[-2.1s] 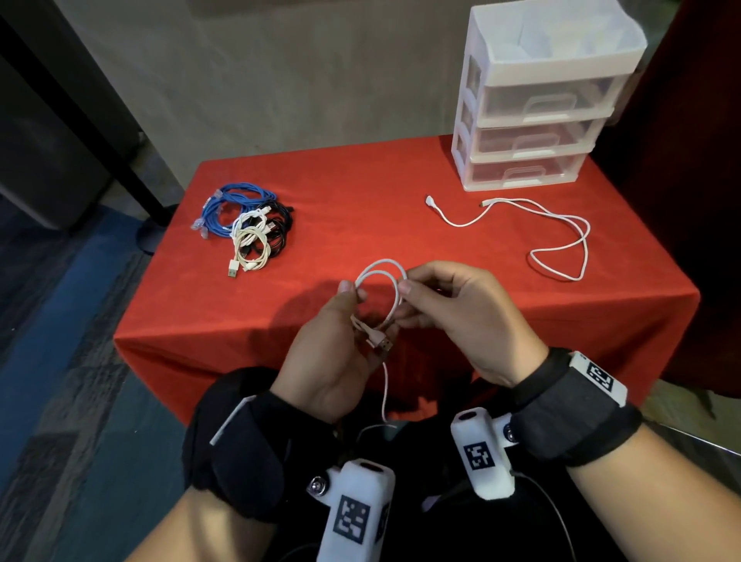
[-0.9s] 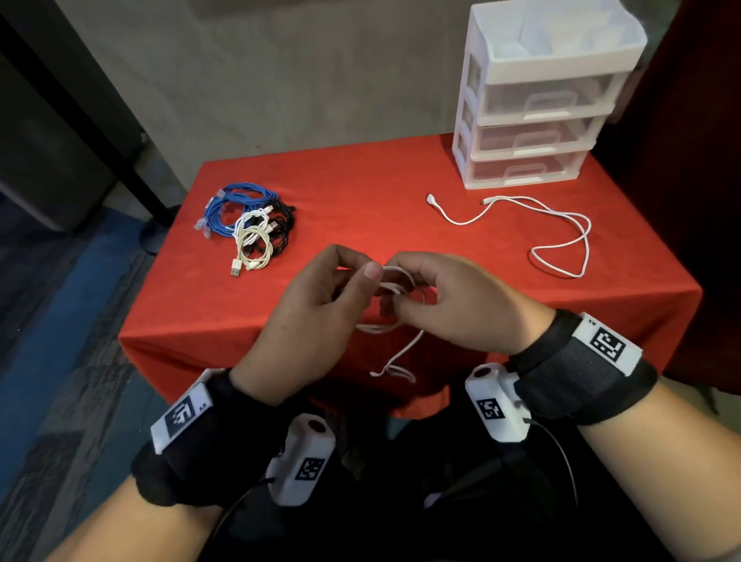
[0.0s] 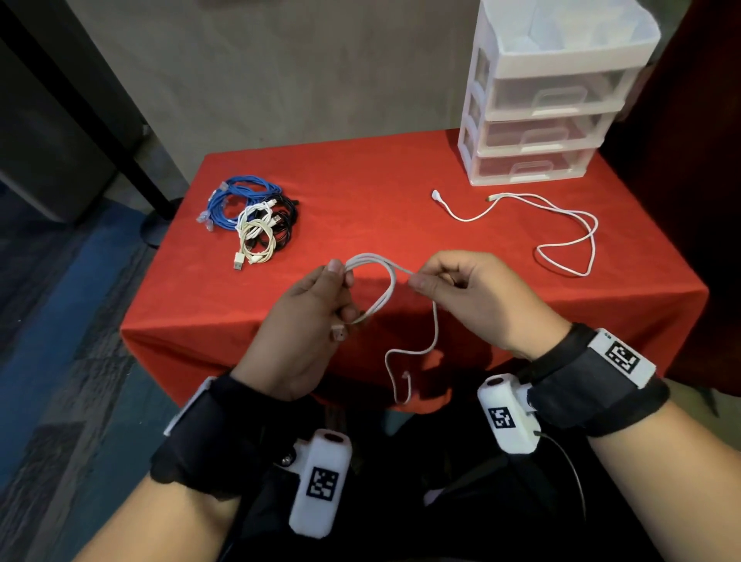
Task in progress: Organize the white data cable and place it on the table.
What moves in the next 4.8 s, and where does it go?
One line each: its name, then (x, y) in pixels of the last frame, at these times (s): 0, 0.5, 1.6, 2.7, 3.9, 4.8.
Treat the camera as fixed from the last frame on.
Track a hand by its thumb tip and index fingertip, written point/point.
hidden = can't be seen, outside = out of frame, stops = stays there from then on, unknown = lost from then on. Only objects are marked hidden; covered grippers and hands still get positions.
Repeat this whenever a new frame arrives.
white USB data cable: (380, 292) (379, 275) (398, 286) (389, 302) (355, 280) (370, 269)
left hand: (339, 262)/(353, 280) (344, 256)/(368, 267) (364, 247)/(395, 271) (367, 258)/(379, 268) (314, 249)/(326, 274) (340, 253)/(356, 267)
right hand: (411, 279)/(421, 295) (412, 270)/(413, 281) (419, 270)/(393, 275) (388, 294)/(390, 295) (448, 304)/(450, 321) (395, 264)/(415, 275)

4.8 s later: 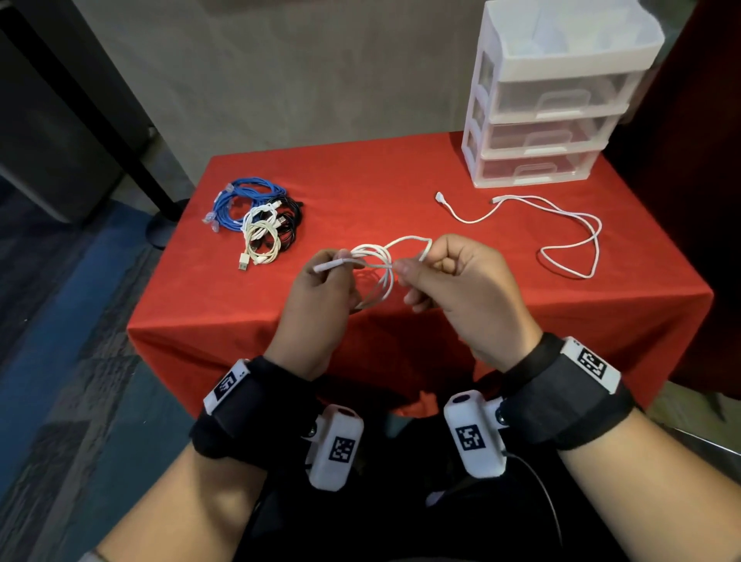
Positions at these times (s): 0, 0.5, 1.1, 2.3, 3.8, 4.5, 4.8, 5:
white USB data cable: (375, 269) (420, 274) (408, 260) (394, 305) (408, 310) (416, 318) (412, 335) (401, 329)
left hand: (345, 253)/(360, 267) (389, 262)/(406, 283) (375, 245)/(390, 255) (397, 283)/(382, 271) (381, 272)/(389, 291) (396, 285)/(400, 305) (403, 298)/(403, 321) (392, 291)/(396, 314)
right hand: (400, 264)/(420, 275) (404, 284)/(391, 271) (401, 274)/(400, 247) (411, 287)/(411, 286) (407, 304)/(402, 289) (429, 312)/(415, 295) (429, 323)/(420, 311) (435, 301)/(432, 299)

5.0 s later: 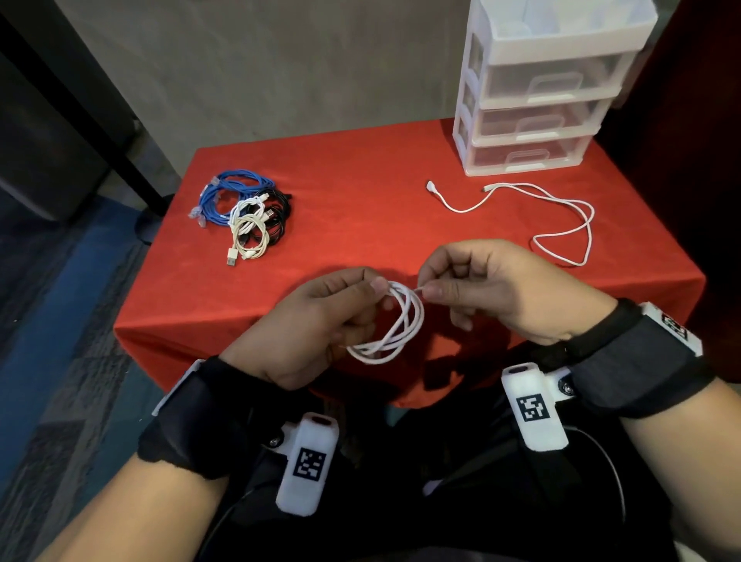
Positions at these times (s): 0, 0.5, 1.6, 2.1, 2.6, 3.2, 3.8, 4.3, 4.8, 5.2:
white USB data cable: (389, 323) (394, 309) (381, 284) (393, 288) (264, 246) (223, 257) stops
thin white data cable: (545, 212) (545, 212) (545, 212) (545, 212) (545, 212) (545, 212) (512, 226) (474, 226) (485, 259) (466, 285)
left hand: (380, 285)/(385, 308) (382, 281)/(387, 295) (360, 247)/(379, 265) (371, 267)/(383, 280) (246, 236)/(251, 242) (207, 236)/(208, 241) (407, 291)/(430, 252) (348, 257)/(351, 276) (410, 323)/(410, 332) (388, 258)/(384, 208)
right hand: (424, 294)/(422, 291) (422, 300)/(419, 298) (397, 294)/(403, 304) (405, 280)/(415, 294) (424, 283)/(426, 285) (505, 239)/(512, 235) (458, 290)/(445, 289) (540, 207)/(532, 199) (481, 247)/(484, 233) (447, 258)/(443, 254)

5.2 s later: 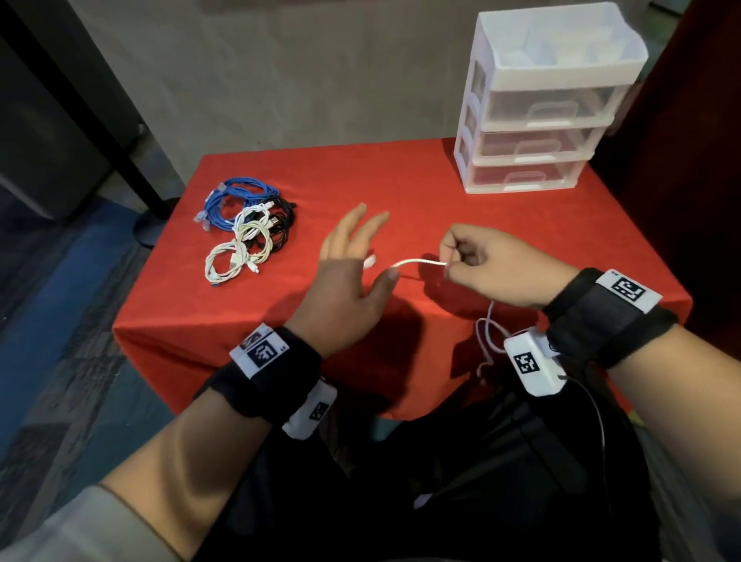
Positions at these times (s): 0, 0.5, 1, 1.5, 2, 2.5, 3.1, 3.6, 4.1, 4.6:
thin white data cable: (469, 295) (465, 266) (484, 255) (399, 328) (440, 316) (441, 313) (439, 328) (435, 331) (422, 334) (392, 316)
left hand: (390, 269)/(389, 220) (380, 253)/(394, 260) (394, 276)/(408, 291) (365, 238)/(391, 250) (408, 280)/(410, 317) (385, 314)/(408, 310) (388, 299)/(382, 312) (396, 286)/(402, 308) (392, 297)/(409, 319) (349, 290)/(349, 314)
right hand: (447, 271)/(444, 266) (469, 199)/(467, 195) (494, 182)/(508, 187) (401, 337)/(393, 332) (402, 317)/(394, 283) (419, 280)/(433, 282) (405, 281)/(418, 286) (403, 291)/(402, 294) (398, 302)/(408, 297) (410, 278)/(426, 288)

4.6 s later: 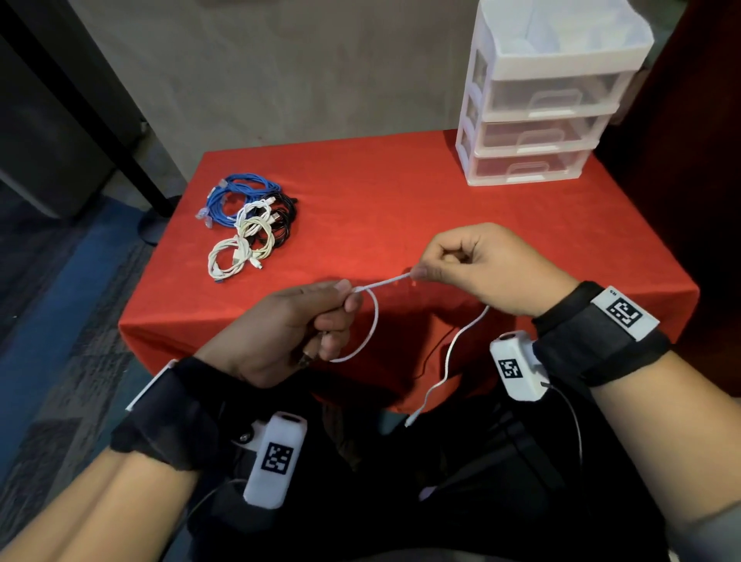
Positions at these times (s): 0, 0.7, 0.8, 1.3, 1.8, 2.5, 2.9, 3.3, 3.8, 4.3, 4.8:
thin white data cable: (391, 307) (367, 291) (362, 302) (394, 309) (408, 328) (352, 306) (410, 292) (405, 318) (389, 310) (387, 308) (394, 303)
left hand: (350, 284)/(351, 307) (312, 235)/(328, 252) (306, 235)/(330, 250) (376, 276)/(381, 320) (382, 297)/(399, 332) (336, 246)/(352, 258) (380, 281)/(400, 314) (381, 285)/(381, 320) (364, 268)/(379, 296) (361, 260)/(379, 294) (375, 261)/(390, 291)
right hand: (412, 271)/(428, 281) (394, 328)/(396, 344) (385, 348)/(383, 360) (389, 296)/(383, 300) (398, 302)/(407, 299) (369, 356)/(368, 368) (387, 296)/(391, 284) (390, 292)/(395, 307) (399, 290)/(390, 299) (393, 308)/(383, 302) (386, 308)/(392, 308)

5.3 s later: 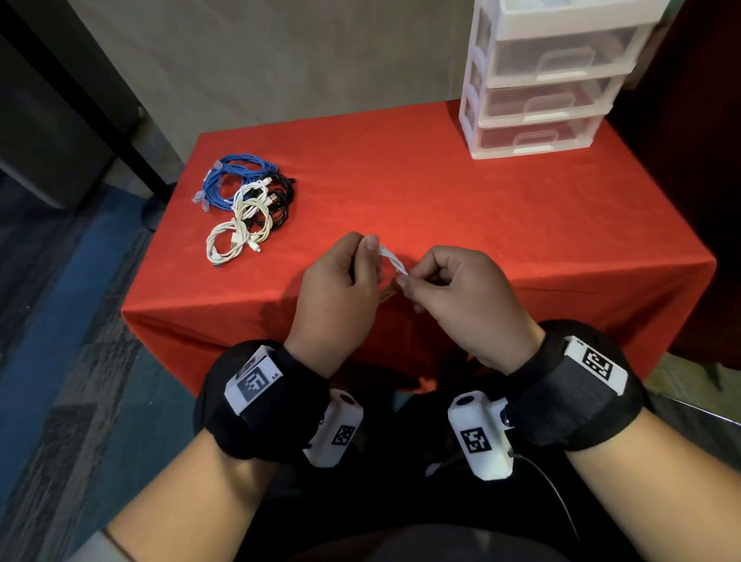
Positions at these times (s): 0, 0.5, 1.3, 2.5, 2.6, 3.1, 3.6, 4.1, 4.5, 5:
thin white data cable: (393, 269) (395, 268) (362, 265) (378, 257) (378, 261) (387, 282) (393, 302) (393, 304) (394, 292) (381, 300)
left hand: (370, 235)/(372, 272) (376, 239)/(370, 268) (315, 218)/(336, 248) (337, 229)/(367, 240) (345, 226)/(375, 240) (367, 231)/(376, 255) (376, 262)/(379, 290) (378, 267)/(380, 298) (382, 258)/(396, 273) (367, 277)/(371, 298)
right hand: (398, 277)/(413, 287) (422, 289)/(435, 283) (405, 282)/(408, 304) (412, 273)/(402, 287) (402, 282)/(398, 296) (392, 280)/(385, 260) (393, 282)/(390, 280) (426, 258)/(441, 235) (406, 269)/(410, 290) (398, 282)/(389, 284)

